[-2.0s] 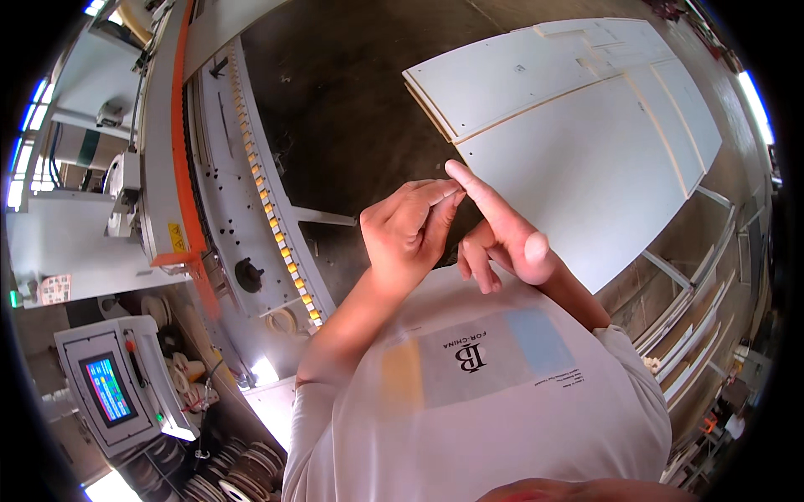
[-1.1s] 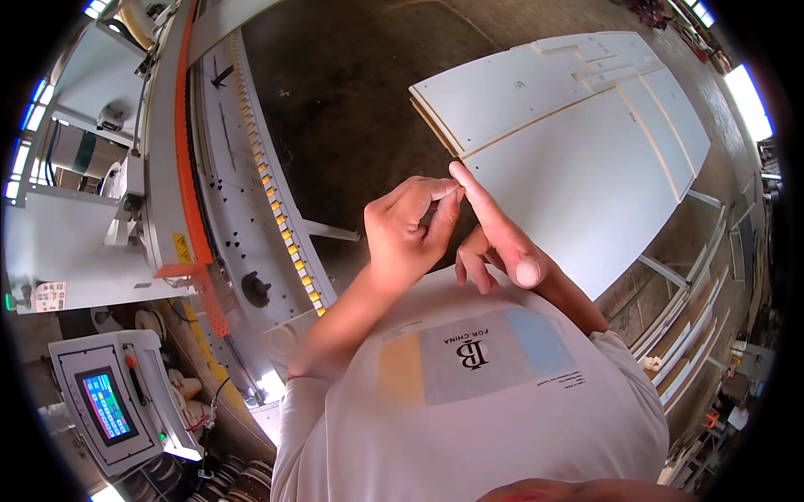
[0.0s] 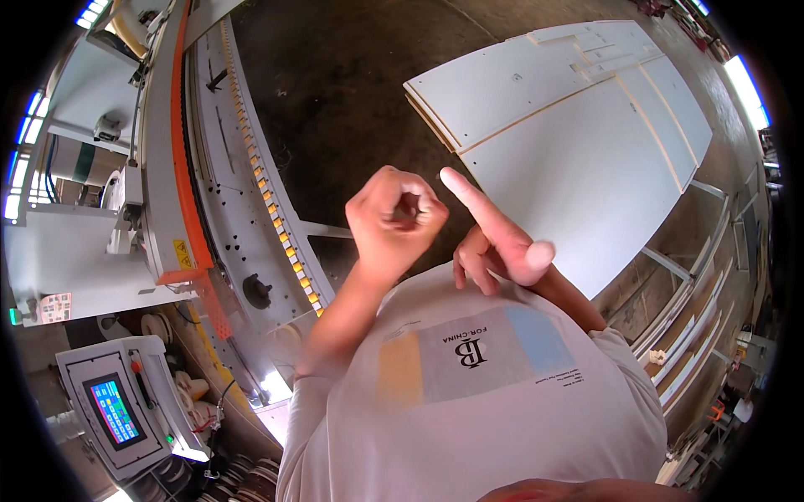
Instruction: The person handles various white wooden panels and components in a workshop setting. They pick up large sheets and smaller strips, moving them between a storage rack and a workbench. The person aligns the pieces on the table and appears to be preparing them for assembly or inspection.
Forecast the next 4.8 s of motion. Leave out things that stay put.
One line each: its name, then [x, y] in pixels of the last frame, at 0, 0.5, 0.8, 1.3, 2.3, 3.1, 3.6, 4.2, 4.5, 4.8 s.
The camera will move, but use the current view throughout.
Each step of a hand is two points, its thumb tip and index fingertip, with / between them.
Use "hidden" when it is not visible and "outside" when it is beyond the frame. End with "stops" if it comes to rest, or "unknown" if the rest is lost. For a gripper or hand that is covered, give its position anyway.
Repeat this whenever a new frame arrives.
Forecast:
left hand: [428, 193]/[422, 198] [449, 195]/[446, 186] [448, 191]/[445, 186] [452, 197]/[448, 192] [466, 191]/[465, 198] [474, 182]/[472, 177] [493, 175]/[493, 167] [490, 175]/[492, 174] [508, 167]/[505, 162] [490, 162]/[486, 162]
right hand: [571, 248]/[447, 178] [584, 230]/[449, 173] [567, 248]/[447, 175] [573, 245]/[451, 176] [573, 197]/[458, 171] [590, 170]/[479, 156] [617, 189]/[488, 154] [604, 193]/[494, 157] [615, 172]/[502, 153] [592, 169]/[491, 150]

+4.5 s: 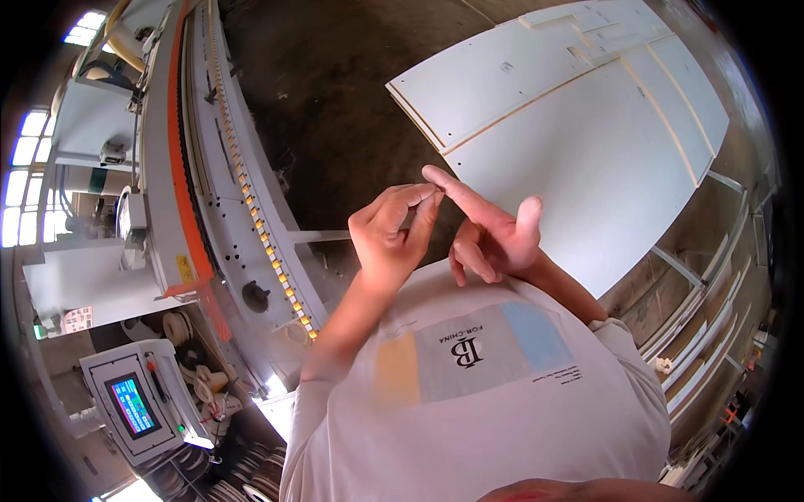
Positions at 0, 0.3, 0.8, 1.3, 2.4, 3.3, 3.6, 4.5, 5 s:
long white drilled panel: [484, 80] [484, 80] [484, 80] [483, 73] [399, 112] [307, 321] [300, 380] [291, 382] [274, 349]
left hand: [432, 197]/[428, 191] [424, 186]/[421, 185] [414, 162]/[416, 167] [440, 146]/[437, 153] [325, 209]/[337, 209] [364, 417]/[369, 410] [373, 451]/[376, 438] [386, 438]/[396, 426] [358, 407]/[369, 397]
right hand: [556, 201]/[429, 179] [519, 200]/[423, 174] [474, 182]/[468, 192] [512, 236]/[504, 239] [470, 162]/[469, 171] [374, 267]/[380, 269] [352, 331]/[363, 327] [311, 322]/[316, 314] [310, 299]/[312, 285]

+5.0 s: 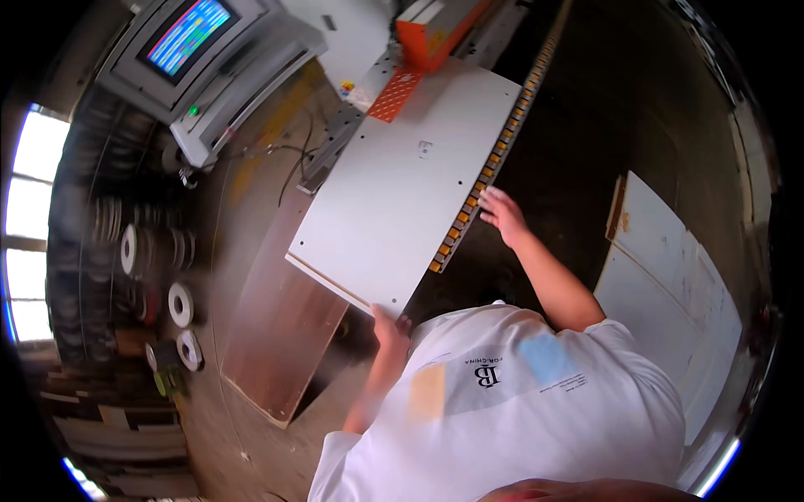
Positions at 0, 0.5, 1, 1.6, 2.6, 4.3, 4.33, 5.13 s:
long white drilled panel: [402, 182] [435, 142] [480, 115] [480, 115] [480, 115] hidden hidden hidden
short white panel with brown stain: [651, 232] [651, 232] [651, 232] [651, 232] [656, 213] [668, 143] [667, 141] [462, 204]
left hand: [372, 305]/[386, 308] [394, 257]/[398, 263] [473, 224]/[472, 222] [584, 215]/[580, 219] [608, 190]/[604, 194] [561, 139]/[554, 141] [552, 151]/[544, 151] [380, 286]/[393, 289]
right hand: [489, 197]/[487, 191] [534, 332]/[529, 333] [558, 316]/[555, 320] [566, 342]/[553, 345] [573, 319]/[562, 320] [683, 184]/[683, 182] [686, 187]/[686, 184] [526, 230]/[518, 231]

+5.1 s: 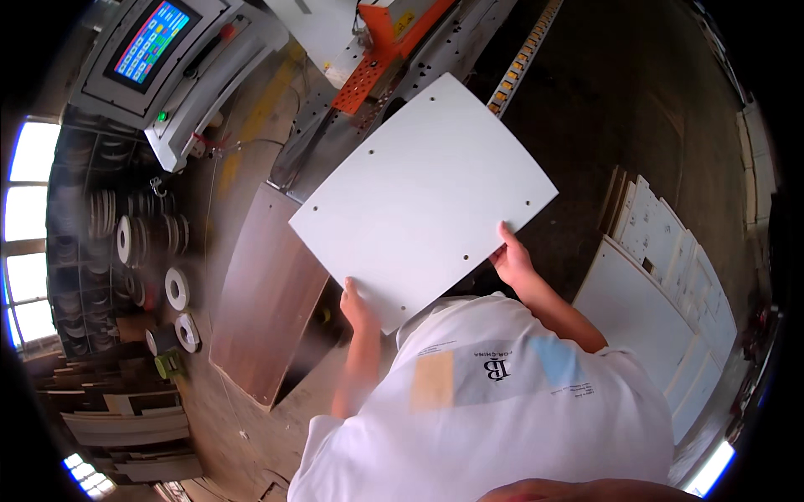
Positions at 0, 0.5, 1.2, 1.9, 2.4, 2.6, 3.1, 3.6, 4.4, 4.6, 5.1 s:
short white panel with brown stain: [422, 201] [389, 210] [387, 162] [409, 105] [561, 2] stops
white drilled strip: [628, 213] [628, 213] [628, 213] [628, 213] [628, 213] [628, 213] [628, 213] [615, 215] [617, 200] [611, 191] [585, 209]
left hand: [348, 276]/[362, 278] [343, 292]/[356, 286] [340, 243]/[353, 234] [367, 176]/[372, 178] [541, 194]/[538, 189] [580, 223]/[576, 218] [605, 204]/[607, 201] [619, 188]/[630, 179] [599, 169]/[614, 170] [585, 172]/[600, 166] [550, 213]/[565, 195]
right hand: [503, 224]/[495, 224] [459, 226]/[464, 241] [462, 185]/[454, 180] [528, 286]/[531, 283] [561, 310]/[556, 309] [583, 298]/[575, 303] [557, 334]/[550, 337] [591, 301]/[581, 303] [600, 295]/[593, 297] [614, 276]/[611, 279] [584, 227]/[590, 195]

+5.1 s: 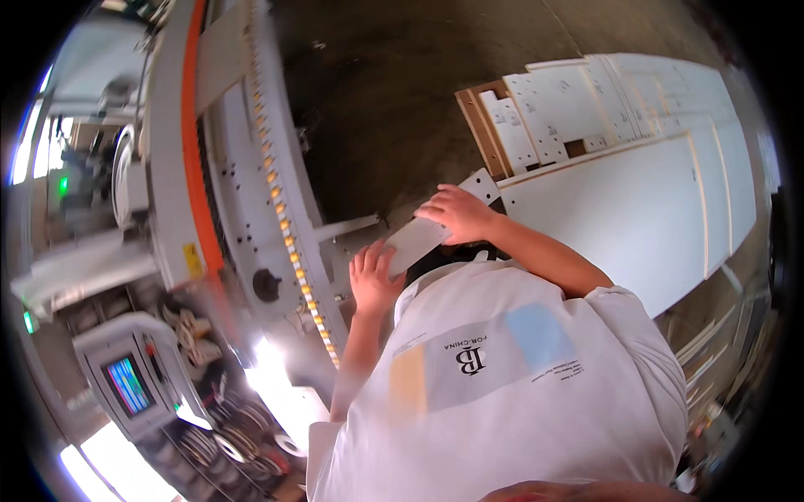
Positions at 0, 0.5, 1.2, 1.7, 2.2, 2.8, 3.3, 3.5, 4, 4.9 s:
white drilled strip: [430, 228] [295, 303] [250, 326] hidden hidden hidden hidden hidden hidden hidden
pair of short white strips: [507, 131] [507, 131] [507, 131] [507, 131] [507, 131] [507, 131] [507, 137] [507, 136] [503, 135] [479, 156]
left hand: [400, 271]/[393, 251] [316, 351]/[298, 349] [257, 330]/[250, 329] [300, 311]/[289, 304] [406, 261]/[405, 252] [478, 162]/[475, 159] [485, 136]/[504, 130] [482, 122]/[497, 121] [477, 128]/[491, 124] [450, 152]/[466, 143]
right hand: [447, 239]/[420, 213] [435, 228]/[432, 209] [496, 275]/[501, 260] [484, 256]/[490, 246] [535, 166]/[557, 159] [524, 162]/[549, 146] [530, 148]/[547, 133] stops

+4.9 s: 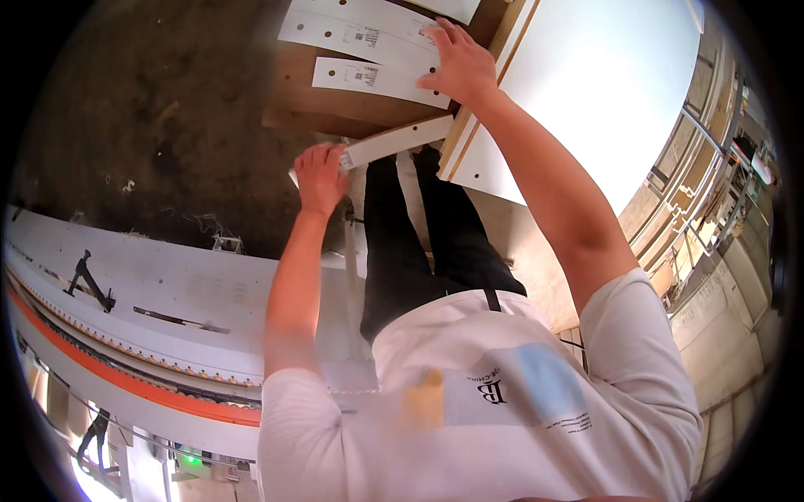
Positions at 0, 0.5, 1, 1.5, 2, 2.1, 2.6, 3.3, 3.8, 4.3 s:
pair of short white strips: [377, 146] [320, 149] [368, 91] [357, 103] [329, 128] [320, 150] [295, 205] [418, 144] [622, 248] [630, 242]
pair of longer white drilled strips: [369, 31] [374, 30] [373, 29] [370, 31] [371, 33] [369, 32] [358, 57] [569, 254] [605, 296] [611, 304]
left hand: [345, 175]/[346, 149] [282, 174]/[277, 149] [339, 98]/[348, 66] [325, 114]/[339, 82] [310, 149]/[310, 118] [304, 177]/[297, 150] [321, 225]/[311, 219] [404, 191]/[382, 170] [598, 262]/[596, 254] [615, 253]/[613, 246]
right hand: [425, 77]/[431, 31] [431, 57]/[439, 28] [438, 47]/[441, 31] [429, 46]/[435, 25] [430, 41]/[431, 20] [424, 54]/[425, 31] [396, 99]/[408, 69] [541, 279]/[553, 270] [585, 303]/[585, 304] [594, 310]/[595, 312]

